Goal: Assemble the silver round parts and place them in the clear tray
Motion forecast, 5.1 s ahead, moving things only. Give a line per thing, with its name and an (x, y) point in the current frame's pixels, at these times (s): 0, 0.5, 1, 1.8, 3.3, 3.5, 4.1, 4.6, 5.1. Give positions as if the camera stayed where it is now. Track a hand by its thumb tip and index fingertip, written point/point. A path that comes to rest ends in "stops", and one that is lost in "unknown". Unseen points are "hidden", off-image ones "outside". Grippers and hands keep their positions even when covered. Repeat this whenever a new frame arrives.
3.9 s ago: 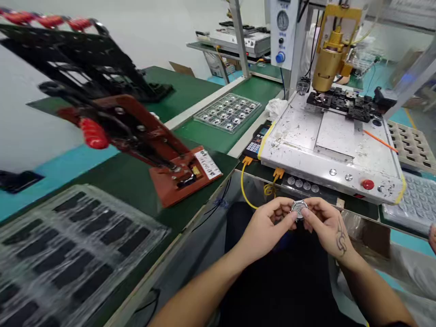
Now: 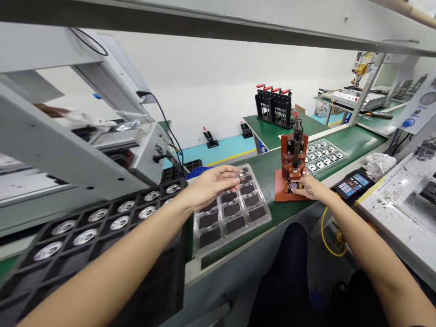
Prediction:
silver round watch case: hidden (108, 208) (105, 255) hidden hidden hidden hidden hidden hidden
red-handled press lever: (296, 116) (299, 134) (304, 158) (301, 153) hidden hidden hidden hidden hidden
left hand: (242, 182)/(238, 174) (117, 209)/(108, 202) (114, 254)/(105, 263) unknown

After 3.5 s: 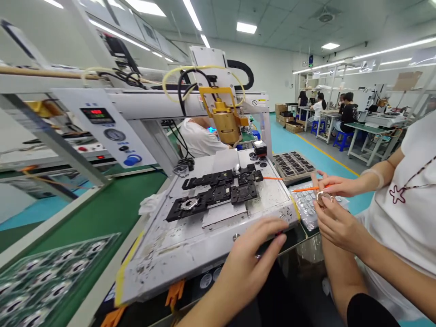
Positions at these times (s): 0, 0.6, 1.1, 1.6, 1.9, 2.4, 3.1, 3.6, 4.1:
gold round watch case: (323, 197) (322, 203) (289, 222) (266, 272) (264, 279) stops
left hand: (281, 237)/(290, 230) (328, 210)/(320, 205) (292, 224)/(284, 221) (268, 271)/(265, 263) (266, 280)/(263, 269) (267, 283)/(264, 271) (267, 280)/(266, 269) stops
right hand: (317, 223)/(307, 222) (317, 228)/(313, 226) (322, 225)/(310, 230) (276, 268)/(276, 280) (274, 273)/(277, 287) (275, 274)/(276, 290) (275, 273)/(277, 291) (277, 274)/(279, 291) (274, 276)/(278, 292)

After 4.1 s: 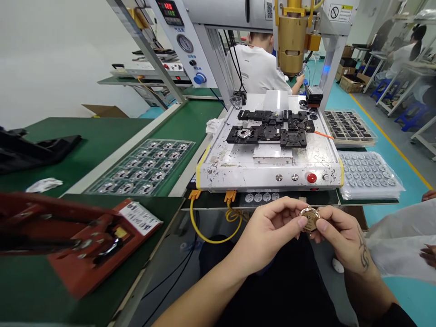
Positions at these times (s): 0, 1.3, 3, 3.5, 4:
gold round watch case: (309, 219) (321, 223) hidden hidden hidden
left hand: (313, 219)/(312, 211) (320, 229)/(324, 217) unknown
right hand: (315, 221)/(313, 234) (325, 222)/(318, 222) outside/(429, 206) (305, 246)/(306, 246) (282, 241)/(288, 250)

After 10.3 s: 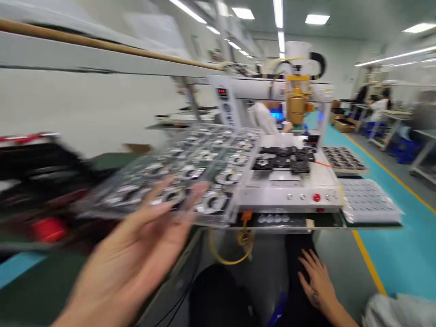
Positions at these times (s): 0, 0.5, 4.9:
clear tray of round parts: (187, 173) (193, 215) hidden
left hand: (175, 202)/(177, 182) (161, 269)/(161, 224) outside/(99, 325)
right hand: (302, 273)/(297, 259) (290, 273)/(288, 262) unknown

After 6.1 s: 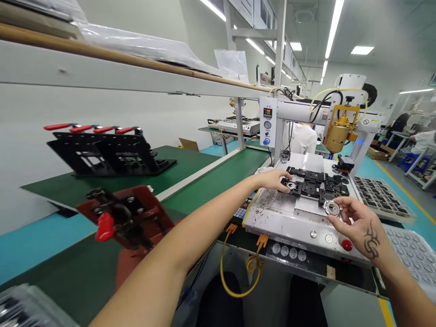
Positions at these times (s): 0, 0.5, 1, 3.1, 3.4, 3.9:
silver round watch case: (331, 207) (306, 187) (288, 186) stops
silver round watch case: (290, 184) (291, 177) (265, 183) (296, 275) (298, 284) (296, 285)
left hand: (289, 191)/(292, 180) (290, 184)/(292, 175) (267, 192)/(268, 180) (296, 288)/(300, 268) (298, 297)/(303, 280) (296, 300)/(302, 284)
right hand: (328, 214)/(333, 205) (303, 191)/(308, 186) (289, 188)/(292, 187) (368, 252)/(376, 248) (324, 277)/(318, 274) (309, 275)/(301, 268)

